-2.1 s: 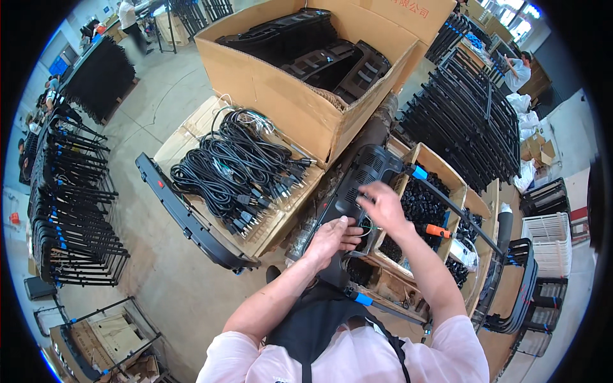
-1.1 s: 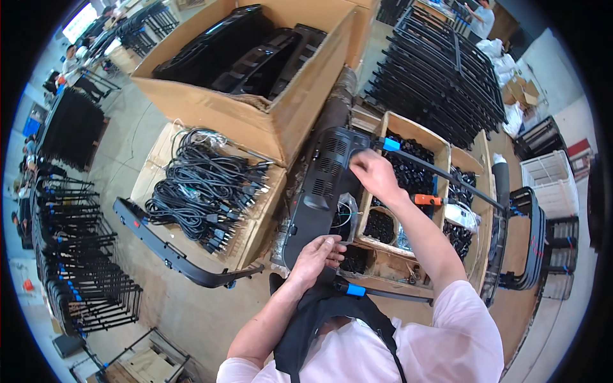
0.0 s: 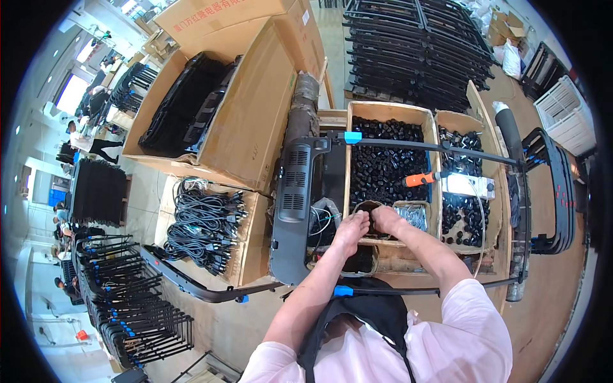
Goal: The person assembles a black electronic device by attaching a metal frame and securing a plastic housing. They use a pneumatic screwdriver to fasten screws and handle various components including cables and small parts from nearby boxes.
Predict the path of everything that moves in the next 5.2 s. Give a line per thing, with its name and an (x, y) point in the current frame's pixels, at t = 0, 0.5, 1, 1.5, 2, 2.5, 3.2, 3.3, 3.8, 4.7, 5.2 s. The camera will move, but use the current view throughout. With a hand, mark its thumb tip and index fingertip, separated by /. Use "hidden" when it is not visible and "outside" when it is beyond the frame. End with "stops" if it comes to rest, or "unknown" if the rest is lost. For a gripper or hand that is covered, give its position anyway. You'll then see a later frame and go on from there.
orange pneumatic screwdriver: (419, 179) (419, 179) (418, 179) (407, 169) (398, 205) (364, 200) (324, 185) (316, 177) (295, 149) (281, 144) (290, 170)
handful of small black screws: hidden (370, 220) (367, 233) (356, 243) (348, 217) (334, 214) (311, 199) (312, 195) (319, 212) (308, 206) (302, 198)
left hand: (360, 210)/(367, 214) (363, 207)/(375, 208) (370, 218)/(377, 218) (355, 226)/(363, 228) (340, 202)/(350, 204) (325, 200)/(335, 198) (297, 187)/(307, 181) (300, 185)/(310, 179) (313, 197)/(323, 195) (297, 189)/(306, 188) (291, 184)/(299, 183)
right hand: (377, 222)/(377, 219) (377, 217)/(373, 211) (412, 179)/(418, 180) (395, 173)/(404, 167) (386, 211)/(393, 185) (356, 207)/(364, 181) (317, 190)/(327, 164) (308, 183)/(318, 157) (285, 157)/(293, 136) (278, 157)/(278, 140) (285, 180)/(291, 155)

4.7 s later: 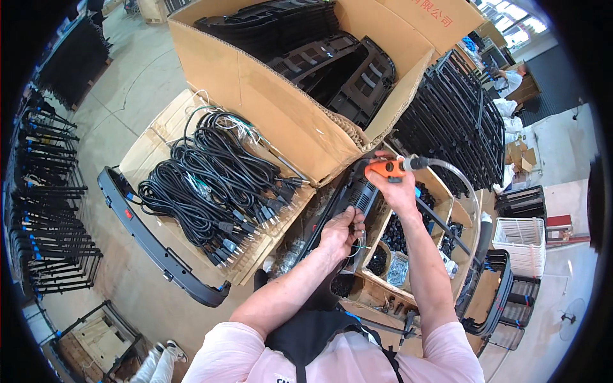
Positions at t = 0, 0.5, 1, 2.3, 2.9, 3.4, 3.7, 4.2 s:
orange pneumatic screwdriver: (387, 169) (407, 212) (395, 197) (398, 261) (383, 270) (360, 260) (350, 256) (368, 271)
handful of small black screws: (351, 229) (350, 218) (357, 239) (328, 263) (326, 267) hidden hidden hidden
left hand: (349, 206)/(357, 211) (345, 198)/(354, 202) (358, 222)/(366, 225) (326, 244)/(336, 248) (323, 249)/(334, 247) (326, 271)/(336, 273) (323, 274)/(332, 276) (316, 269)/(323, 277)
right hand: (371, 175)/(379, 159) (392, 214)/(402, 192) (378, 198)/(389, 179) (384, 267)/(394, 240) (364, 276)/(375, 249) (342, 264)/(351, 240) (333, 260)/(338, 244) (349, 278)/(358, 251)

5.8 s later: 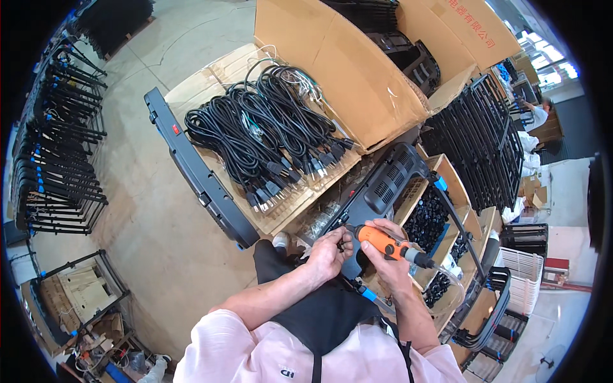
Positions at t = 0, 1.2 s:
orange pneumatic screwdriver: (381, 243) (407, 367)
left hand: (340, 229)/(348, 229) (417, 235)/(415, 237)
right hand: (365, 245)/(375, 224) (405, 362)/(415, 358)

